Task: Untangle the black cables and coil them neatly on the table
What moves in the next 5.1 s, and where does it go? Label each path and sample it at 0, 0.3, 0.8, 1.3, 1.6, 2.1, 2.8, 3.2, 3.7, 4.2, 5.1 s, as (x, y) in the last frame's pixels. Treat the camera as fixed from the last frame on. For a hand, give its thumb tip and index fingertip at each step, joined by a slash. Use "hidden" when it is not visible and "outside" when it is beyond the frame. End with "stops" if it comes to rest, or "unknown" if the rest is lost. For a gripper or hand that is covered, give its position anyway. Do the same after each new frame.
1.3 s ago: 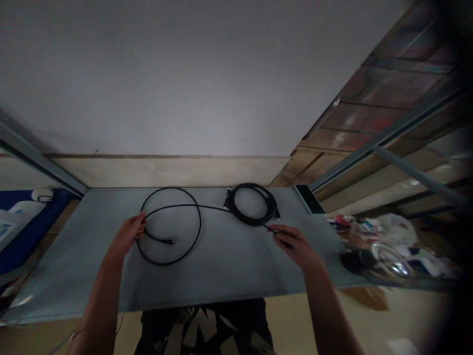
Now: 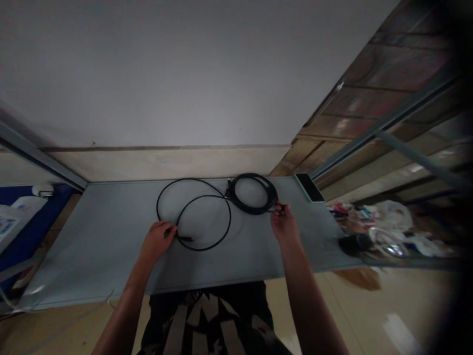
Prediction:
black HDMI cable: (198, 213) (204, 212) (205, 219) (191, 225) (188, 222) (187, 221) (192, 210) (195, 208) (195, 208) (198, 203) (198, 203)
left hand: (176, 227)/(175, 231) (185, 237)/(183, 240) (185, 206)/(180, 207) (203, 192)/(203, 194) (195, 195)/(197, 198) (188, 196)/(188, 199) (184, 188)/(188, 187) (199, 195)/(201, 196) (198, 193)/(201, 199) (185, 185)/(188, 191) (189, 187)/(189, 193)
right hand: (287, 201)/(279, 204) (285, 189)/(278, 192) (251, 177)/(249, 179) (247, 181)/(248, 184) (256, 179)/(256, 182) (265, 179)/(267, 181) (227, 204)/(226, 207) (222, 200)/(219, 198) (217, 205)/(209, 201) (223, 197)/(218, 201) (212, 203)/(205, 208)

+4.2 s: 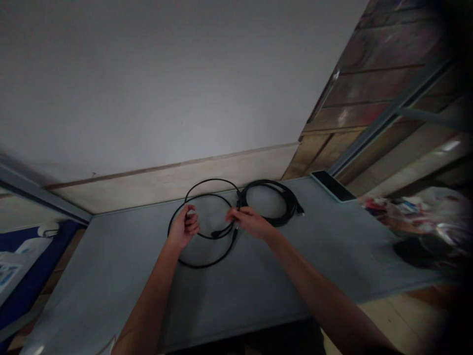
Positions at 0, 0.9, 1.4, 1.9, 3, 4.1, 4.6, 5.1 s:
black HDMI cable: (205, 223) (206, 222) (211, 248) (220, 263) (212, 254) (223, 248) (218, 243) (227, 257)
left hand: (189, 204)/(193, 210) (193, 205)/(194, 212) (205, 226)/(199, 232) (218, 233)/(215, 236) (206, 224)/(206, 227) (208, 218)/(211, 222) (202, 217)/(203, 222) (213, 219)/(215, 225)
right hand: (233, 211)/(228, 217) (221, 220)/(214, 228) (218, 224)/(211, 215) (213, 234)/(208, 232) (218, 232)/(212, 230) (226, 213)/(221, 214) (224, 215)/(224, 220) (221, 217)/(216, 221)

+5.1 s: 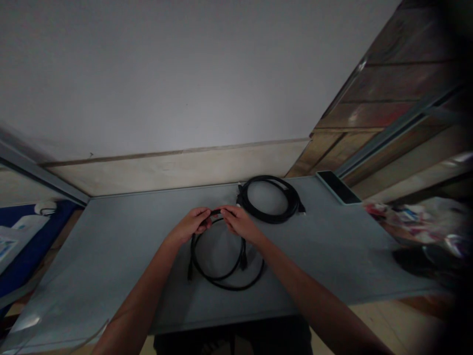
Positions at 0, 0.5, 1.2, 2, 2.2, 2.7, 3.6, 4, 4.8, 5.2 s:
black HDMI cable: (224, 249) (220, 243) (221, 255) (228, 230) (229, 227) (236, 219) (208, 226) (216, 256) (220, 238) (214, 256)
left hand: (213, 210)/(214, 217) (207, 210)/(209, 213) (213, 214)/(216, 216) (206, 206)/(204, 218) (211, 214)/(208, 222) (215, 235)/(216, 219) (192, 198)/(194, 208) (210, 209)/(209, 212) (205, 204)/(207, 207) (215, 219)/(211, 223)
right hand: (221, 210)/(216, 213) (239, 194)/(235, 196) (221, 214)/(216, 214) (247, 189)/(243, 195) (252, 188)/(248, 193) (260, 188)/(256, 194) (226, 207)/(223, 206) (213, 225)/(206, 216) (225, 203)/(226, 200) (215, 226)/(217, 231)

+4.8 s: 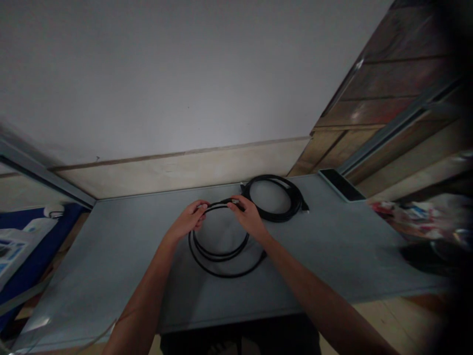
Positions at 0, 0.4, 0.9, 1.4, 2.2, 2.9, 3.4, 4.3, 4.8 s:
black HDMI cable: (223, 238) (218, 256) (215, 224) (214, 222) (218, 217) (212, 211) (200, 216) (171, 210) (173, 209)
left hand: (208, 204)/(210, 208) (218, 219)/(214, 223) (200, 208)/(198, 214) (196, 206)/(193, 196) (199, 203)/(197, 207) (190, 201)/(190, 202) (186, 200)/(186, 191) (155, 202)/(156, 202) (158, 199)/(159, 198)
right hand: (228, 203)/(229, 200) (218, 225)/(220, 231) (232, 203)/(238, 210) (227, 218)/(229, 222) (232, 206)/(231, 208) (233, 205)/(233, 198) (223, 210)/(216, 196) (193, 195)/(188, 188) (195, 201)/(192, 195)

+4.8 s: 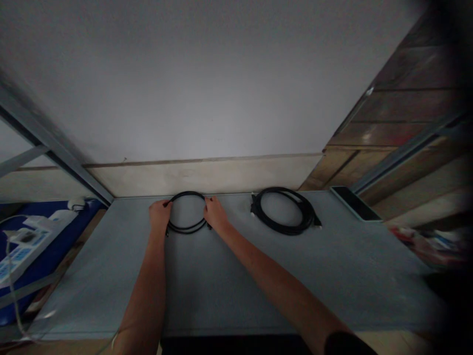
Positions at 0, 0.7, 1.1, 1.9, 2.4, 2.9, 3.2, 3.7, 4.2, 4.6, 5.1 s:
black HDMI cable: (285, 209) (285, 209) (281, 210) (282, 209) (277, 219) (265, 210) (257, 214) (270, 221) (271, 218) (270, 214) (254, 222)
left hand: (172, 202)/(172, 201) (170, 204)/(169, 204) (163, 197)/(164, 198) (207, 203)/(209, 203) (254, 235)/(249, 240) (238, 216)/(238, 224) (229, 211)/(228, 226) (248, 229)/(247, 242) (248, 228)/(249, 239) (246, 225)/(247, 234) (223, 209)/(225, 210)
right hand: (207, 206)/(204, 201) (258, 193)/(249, 187) (278, 191)/(274, 188) (283, 175)/(275, 175) (264, 196)/(262, 198) (262, 192)/(250, 186) (273, 200)/(268, 199) (282, 201)/(288, 189) (281, 197)/(293, 189) (294, 190)/(286, 187) (266, 198)/(260, 199)

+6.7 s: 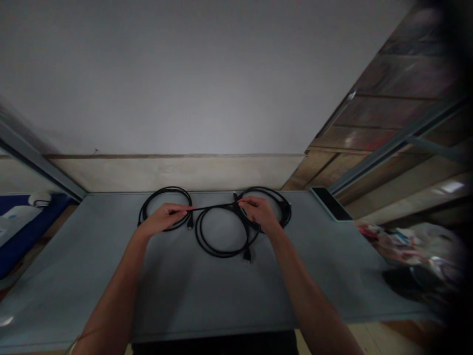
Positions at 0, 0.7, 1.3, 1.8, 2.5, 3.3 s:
black HDMI cable: (223, 229) (232, 233) (232, 234) (224, 237) (217, 231) (214, 230)
right hand: (239, 203)/(236, 203) (253, 200)/(252, 200) (252, 201)/(252, 202) (235, 208)/(230, 206) (232, 208)/(224, 203) (233, 206)/(228, 201)

